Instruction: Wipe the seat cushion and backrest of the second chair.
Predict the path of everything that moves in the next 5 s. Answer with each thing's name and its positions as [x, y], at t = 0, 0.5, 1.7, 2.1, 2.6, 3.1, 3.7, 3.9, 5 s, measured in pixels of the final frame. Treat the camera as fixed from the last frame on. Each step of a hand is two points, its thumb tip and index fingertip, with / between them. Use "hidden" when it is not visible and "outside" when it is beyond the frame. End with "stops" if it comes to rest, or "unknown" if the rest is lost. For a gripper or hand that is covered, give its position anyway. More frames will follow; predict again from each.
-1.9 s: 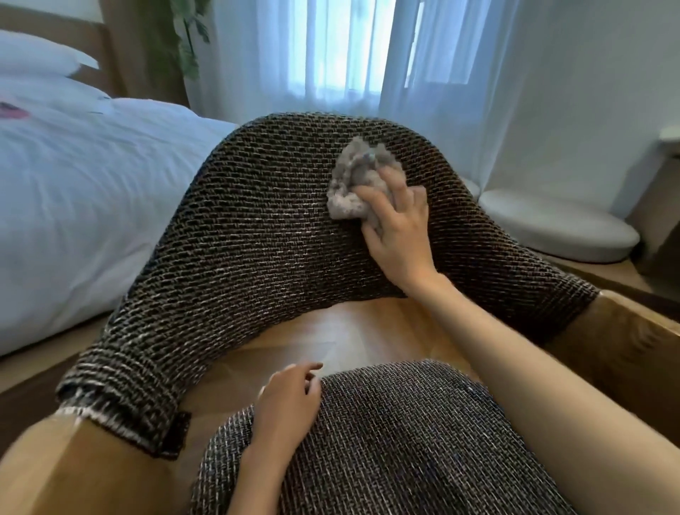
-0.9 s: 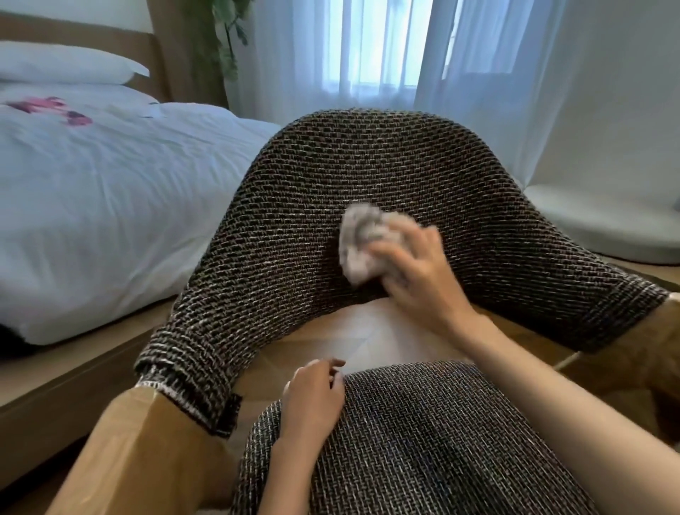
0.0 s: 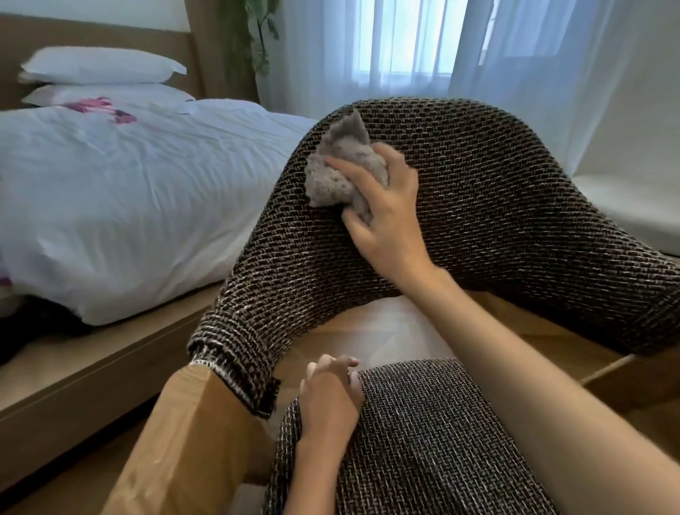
gray cleaning cloth: [342, 166] [332, 205] [245, 295] [290, 327] [439, 324] outside outside outside outside
left hand: [353, 363]/[357, 349] [348, 375]/[353, 364] [349, 474]/[343, 439] [351, 471]/[344, 436] [417, 466]/[413, 424] [535, 463]/[533, 427] [529, 468]/[526, 427] [530, 469]/[527, 428] outside/[559, 477]
right hand: [346, 204]/[331, 163] [347, 241]/[322, 195] [273, 324]/[261, 286] [305, 360]/[292, 333] [450, 362]/[441, 330] outside/[677, 318] outside outside outside

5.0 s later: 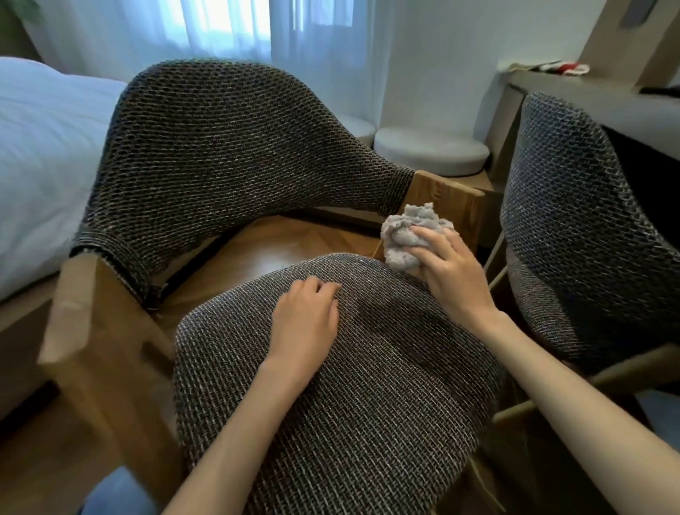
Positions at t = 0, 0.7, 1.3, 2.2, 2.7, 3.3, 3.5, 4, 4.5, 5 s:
gray cleaning cloth: [410, 235] [139, 248] [143, 280] [110, 304] [153, 373] [148, 347] [101, 338] [107, 434] [130, 502] outside
left hand: [336, 295]/[339, 274] [73, 291]/[71, 278] [20, 319]/[80, 277] [15, 329]/[61, 286] [21, 331]/[75, 288] [34, 318]/[88, 284] [25, 338]/[68, 289] [68, 466]/[50, 429] outside/[64, 506] outside
right hand: [422, 264]/[414, 249] [153, 270]/[138, 237] [144, 302]/[139, 279] [101, 294]/[87, 304] [146, 363]/[145, 394] [147, 358]/[148, 323] [120, 365]/[105, 313] [120, 483]/[135, 401] outside outside

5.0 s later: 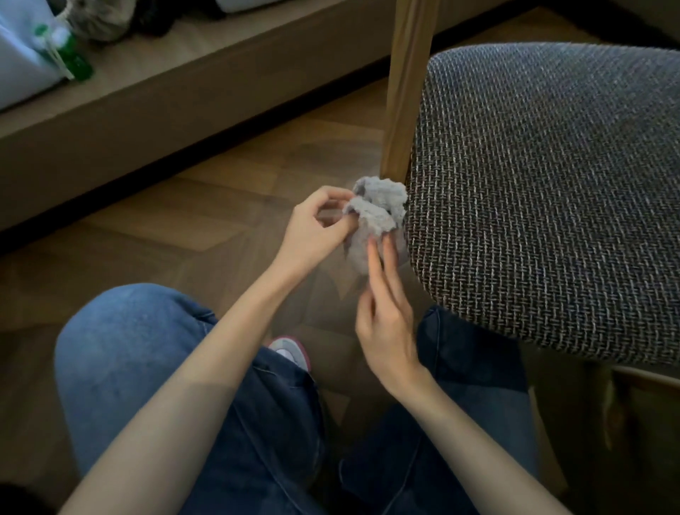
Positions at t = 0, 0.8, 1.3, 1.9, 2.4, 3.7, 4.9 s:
gray cleaning cloth: [376, 216] [372, 303] [377, 309] [417, 185] outside outside outside
left hand: [356, 215]/[359, 200] [357, 301]/[353, 288] [364, 313]/[359, 306] [394, 145]/[400, 135] outside outside outside
right hand: [371, 287]/[378, 237] [367, 330]/[374, 314] [359, 331]/[381, 311] [373, 274]/[414, 213] outside outside [640, 214]/outside

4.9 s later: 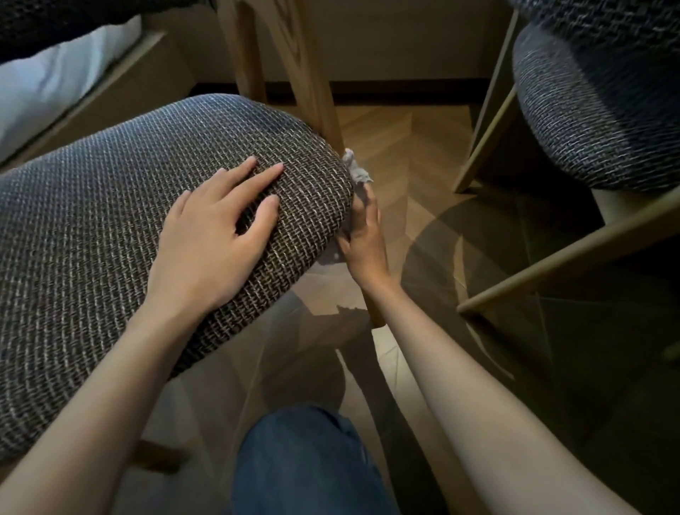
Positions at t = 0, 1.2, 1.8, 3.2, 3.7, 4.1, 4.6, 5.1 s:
gray cleaning cloth: [355, 175] [370, 288] [268, 160] hidden hidden hidden outside hidden
wooden armchair with woven upholstery: [149, 191] [149, 191] [149, 191] [149, 191] [149, 191] [138, 122] [127, 123] [113, 80]
left hand: [273, 192]/[278, 154] [267, 189]/[274, 157] [189, 199]/[200, 178] unknown
right hand: [333, 225]/[343, 184] [380, 294]/[376, 272] [280, 192]/[265, 173] unknown

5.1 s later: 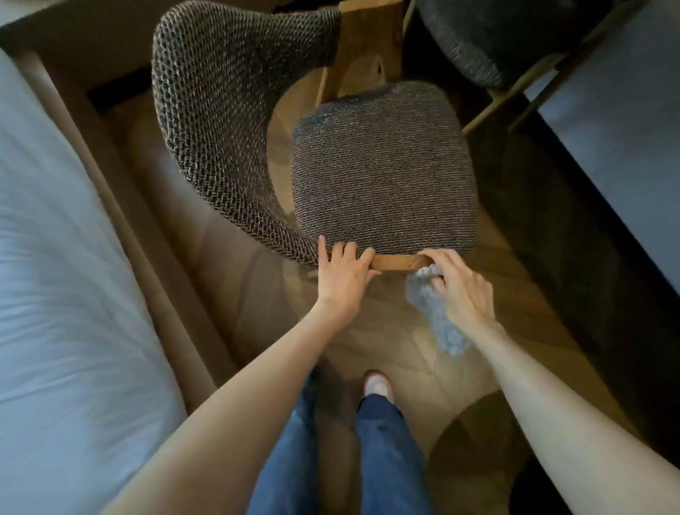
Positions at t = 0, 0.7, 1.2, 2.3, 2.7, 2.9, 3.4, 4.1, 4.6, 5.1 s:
gray cleaning cloth: [431, 306] [438, 288] [431, 283] [363, 333] [382, 323] [405, 294] [428, 271] [438, 274] [431, 269] [429, 268]
wooden armchair with woven upholstery: [329, 154] [335, 148] [352, 124] [343, 130] stops
left hand: [377, 267]/[365, 251] [387, 258]/[385, 241] [390, 257]/[386, 241] [358, 314]/[370, 315] [371, 308]/[369, 301] [381, 283]/[378, 267] [370, 275]/[382, 255] [377, 267]/[388, 248] [396, 281]/[403, 266] [387, 280]/[376, 266]
right hand: [432, 273]/[419, 251] [445, 262]/[447, 237] [439, 259]/[456, 240] [368, 328]/[366, 309] [402, 305]/[405, 299] [432, 278]/[442, 272] [388, 262]/[406, 242] [427, 260]/[460, 242] [420, 251]/[463, 256] [427, 260]/[466, 256]

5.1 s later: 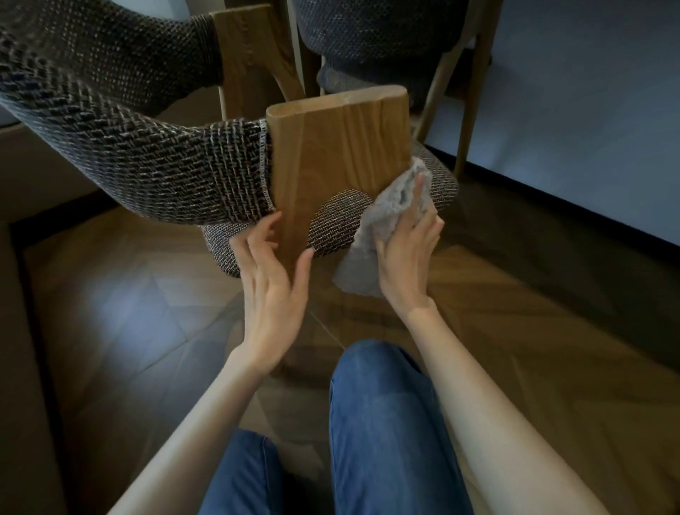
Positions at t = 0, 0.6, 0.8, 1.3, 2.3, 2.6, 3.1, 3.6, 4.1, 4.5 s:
gray cleaning cloth: [380, 228] [401, 282] [413, 309] [432, 308] [413, 229] [408, 233] [409, 308] [402, 228] [334, 217] [289, 238]
left hand: [308, 249]/[274, 214] [300, 238]/[271, 227] [299, 238]/[271, 225] [401, 323]/[393, 307] [293, 256]/[237, 228] [297, 257]/[265, 224] [295, 254]/[271, 231] [293, 253]/[274, 227] [261, 262]/[257, 229] [257, 245]/[239, 229]
right hand: [375, 220]/[424, 176] [401, 288]/[425, 267] [408, 298]/[425, 290] [422, 297]/[437, 262] [419, 217]/[421, 220] [395, 242]/[415, 228] [397, 307]/[424, 291] [374, 231]/[414, 219] [324, 233]/[339, 219] [297, 237]/[315, 221]

